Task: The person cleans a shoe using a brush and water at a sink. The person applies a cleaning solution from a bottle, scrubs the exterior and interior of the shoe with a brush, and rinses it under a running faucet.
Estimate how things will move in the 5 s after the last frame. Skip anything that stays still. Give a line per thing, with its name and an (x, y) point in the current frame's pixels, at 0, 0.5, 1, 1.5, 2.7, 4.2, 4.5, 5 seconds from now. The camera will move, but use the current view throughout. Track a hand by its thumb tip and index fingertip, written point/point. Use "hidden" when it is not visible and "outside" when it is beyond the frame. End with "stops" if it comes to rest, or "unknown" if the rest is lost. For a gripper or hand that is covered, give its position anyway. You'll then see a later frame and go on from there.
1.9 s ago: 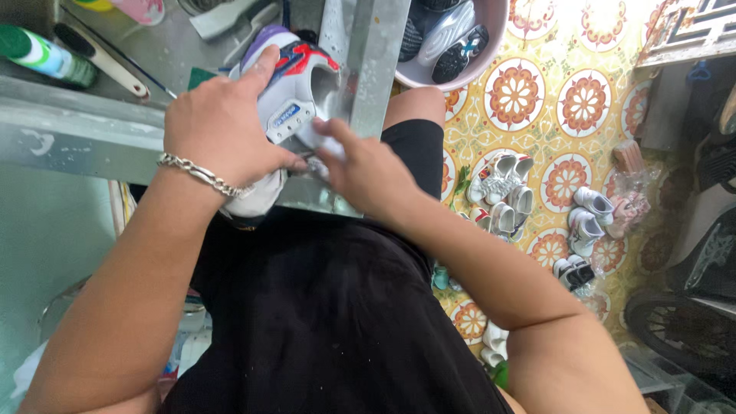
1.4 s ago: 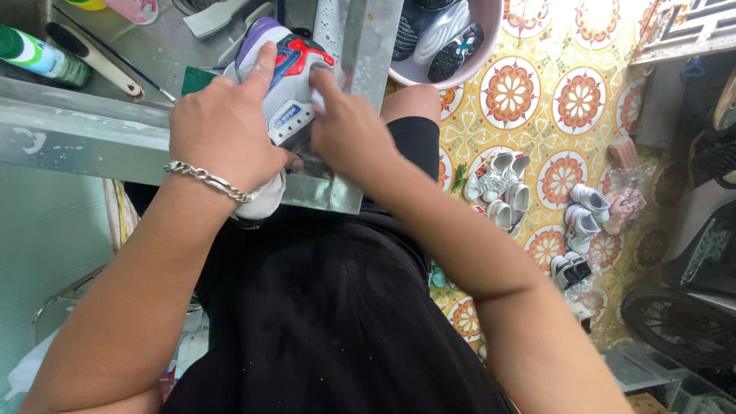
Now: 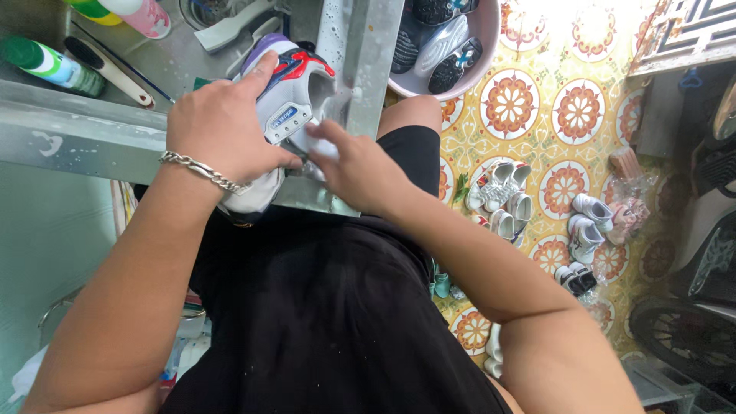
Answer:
white sneaker with red, blue and purple trim: (279, 115) (277, 109) (276, 118) (254, 128) (220, 23) outside (232, 1) (224, 2)
small white scrub brush: (319, 143) (321, 103) (317, 148) (380, 93) hidden hidden hidden hidden
left hand: (293, 165)/(267, 50) (293, 164)/(266, 47) (297, 165)/(263, 47) (235, 132)/(218, 58) (179, 33)/(184, 33) outside outside outside
right hand: (312, 161)/(303, 138) (315, 108)/(312, 84) (319, 166)/(320, 139) (390, 123)/(392, 94) outside outside outside outside

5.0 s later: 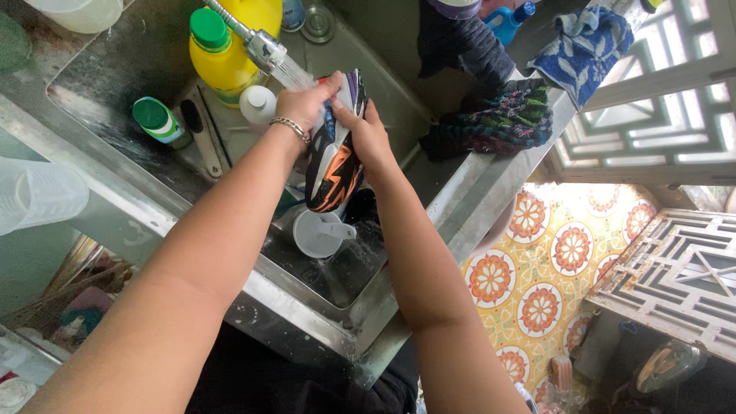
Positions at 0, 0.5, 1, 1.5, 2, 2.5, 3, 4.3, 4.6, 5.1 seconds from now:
white sneaker with red, blue and purple trim: (336, 143) (351, 131) (353, 75) (333, 117) (347, 97) (326, 117) (346, 100) (337, 115) (341, 103) (344, 106)
left hand: (336, 74)/(334, 84) (343, 98)/(353, 105) (317, 56)/(346, 75) (318, 75)/(334, 85) (304, 70)/(342, 88) (303, 87)/(314, 99) (351, 80)/(341, 96) (337, 84)/(333, 100) (325, 66)/(337, 82) (359, 117)/(334, 115)
right hand: (337, 104)/(349, 97) (376, 96)/(396, 109) (358, 84)/(363, 69) (348, 92)/(353, 86) (356, 88)/(374, 66) (332, 103)/(332, 86) (360, 88)/(350, 83) (352, 95)/(338, 101) (351, 86)/(347, 78) (360, 90)/(342, 99)

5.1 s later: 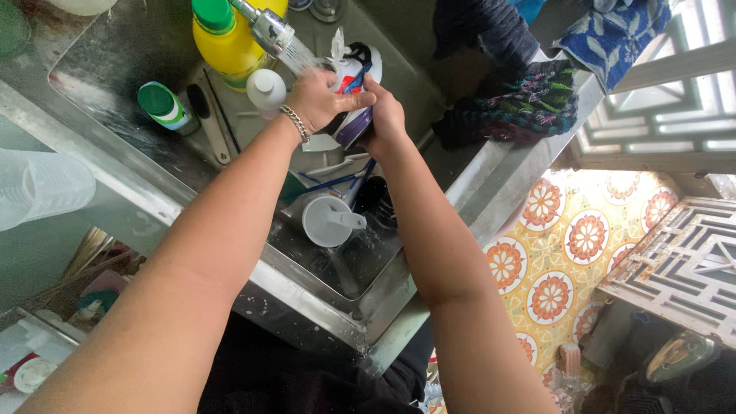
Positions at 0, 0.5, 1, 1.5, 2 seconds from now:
white sneaker with red, blue and purple trim: (354, 92) (355, 88) (373, 64) (366, 50) (365, 126)
left hand: (370, 104)/(343, 102) (368, 86)/(352, 88) (353, 51)/(343, 90) (345, 71)/(356, 74) (343, 76)/(339, 50)
right hand: (371, 75)/(352, 85) (368, 74)/(354, 78) (364, 63)/(398, 37) (351, 76)/(376, 20) (389, 120)/(369, 118)

